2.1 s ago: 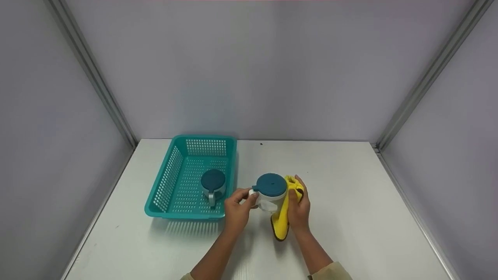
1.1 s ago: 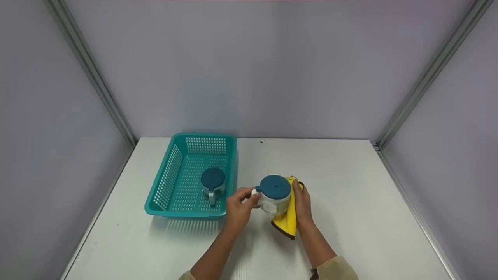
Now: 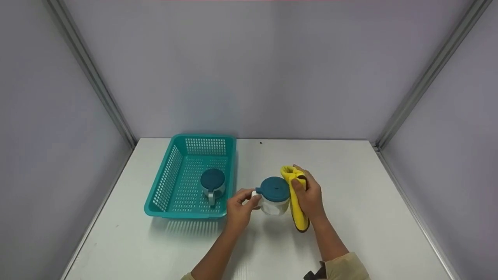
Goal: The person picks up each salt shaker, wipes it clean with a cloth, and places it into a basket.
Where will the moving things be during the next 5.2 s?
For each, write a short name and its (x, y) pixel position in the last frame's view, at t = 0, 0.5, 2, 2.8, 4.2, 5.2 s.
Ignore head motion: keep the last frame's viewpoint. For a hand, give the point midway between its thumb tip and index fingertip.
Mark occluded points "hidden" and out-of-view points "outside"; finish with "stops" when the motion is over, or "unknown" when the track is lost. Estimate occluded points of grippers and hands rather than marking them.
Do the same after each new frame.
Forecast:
yellow cloth: (296, 198) (294, 199) (288, 202) (292, 198) (278, 194) (278, 200)
right hand: (292, 173) (278, 186) (264, 179) (280, 170) (273, 190) (267, 203)

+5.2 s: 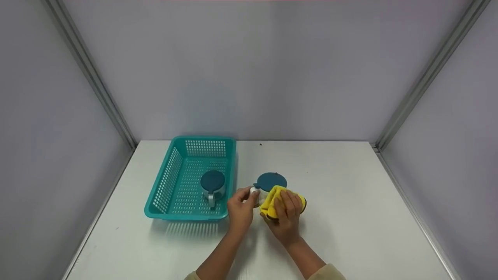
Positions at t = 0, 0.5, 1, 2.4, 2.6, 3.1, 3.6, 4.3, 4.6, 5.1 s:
clear shaker with blue lid: (270, 189) (273, 192) (274, 193) (272, 190) (271, 189) (270, 193) (269, 197) (269, 202) (269, 201) (271, 198)
yellow cloth: (278, 201) (286, 204) (287, 207) (283, 211) (283, 211) (282, 212) (285, 210) (289, 208) (286, 210) (285, 211)
right hand: (267, 204) (290, 195) (299, 186) (291, 194) (287, 198) (273, 212) (276, 212) (286, 208) (283, 212) (276, 212)

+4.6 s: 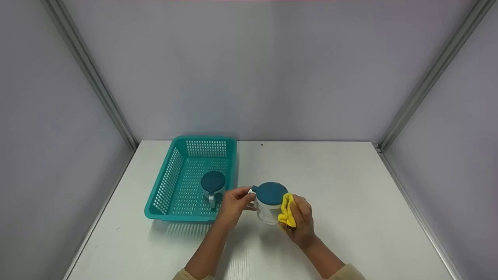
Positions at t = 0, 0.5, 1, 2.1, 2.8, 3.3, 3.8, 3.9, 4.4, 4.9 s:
clear shaker with blue lid: (270, 202) (272, 199) (275, 194) (272, 190) (271, 189) (271, 188) (267, 187) (266, 186) (257, 183) (250, 181)
yellow cloth: (287, 212) (286, 212) (288, 213) (283, 217) (284, 213) (282, 214) (282, 216) (283, 216) (294, 212) (304, 217)
left hand: (255, 192) (256, 191) (258, 190) (257, 189) (256, 189) (257, 190) (253, 188) (252, 188) (243, 185) (236, 184)
right hand: (284, 214) (277, 214) (268, 214) (259, 218) (263, 212) (258, 212) (258, 216) (260, 216) (273, 208) (288, 200)

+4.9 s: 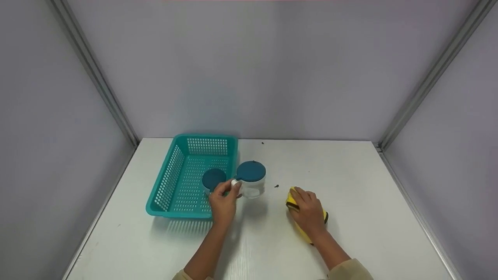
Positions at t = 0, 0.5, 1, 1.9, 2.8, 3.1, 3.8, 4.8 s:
clear shaker with blue lid: (251, 179) (243, 177) (241, 176) (258, 189) (262, 195) (262, 192) (265, 195) (268, 191)
yellow cloth: (303, 215) (308, 221) (308, 221) (289, 199) (289, 198) (287, 199) (285, 203) (275, 215)
left hand: (237, 182) (228, 180) (225, 180) (242, 189) (246, 193) (246, 190) (249, 191) (251, 190)
right hand: (289, 198) (291, 202) (291, 201) (281, 179) (277, 176) (280, 173) (279, 175) (277, 187)

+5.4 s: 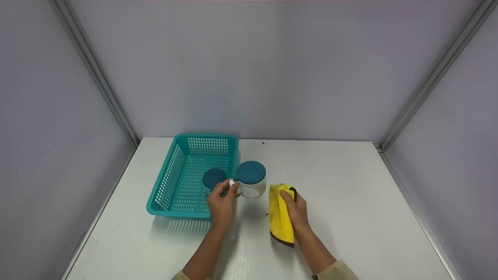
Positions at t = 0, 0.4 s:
clear shaker with blue lid: (251, 179) (229, 171)
yellow cloth: (282, 214) (302, 219)
left hand: (235, 182) (212, 175)
right hand: (281, 190) (294, 194)

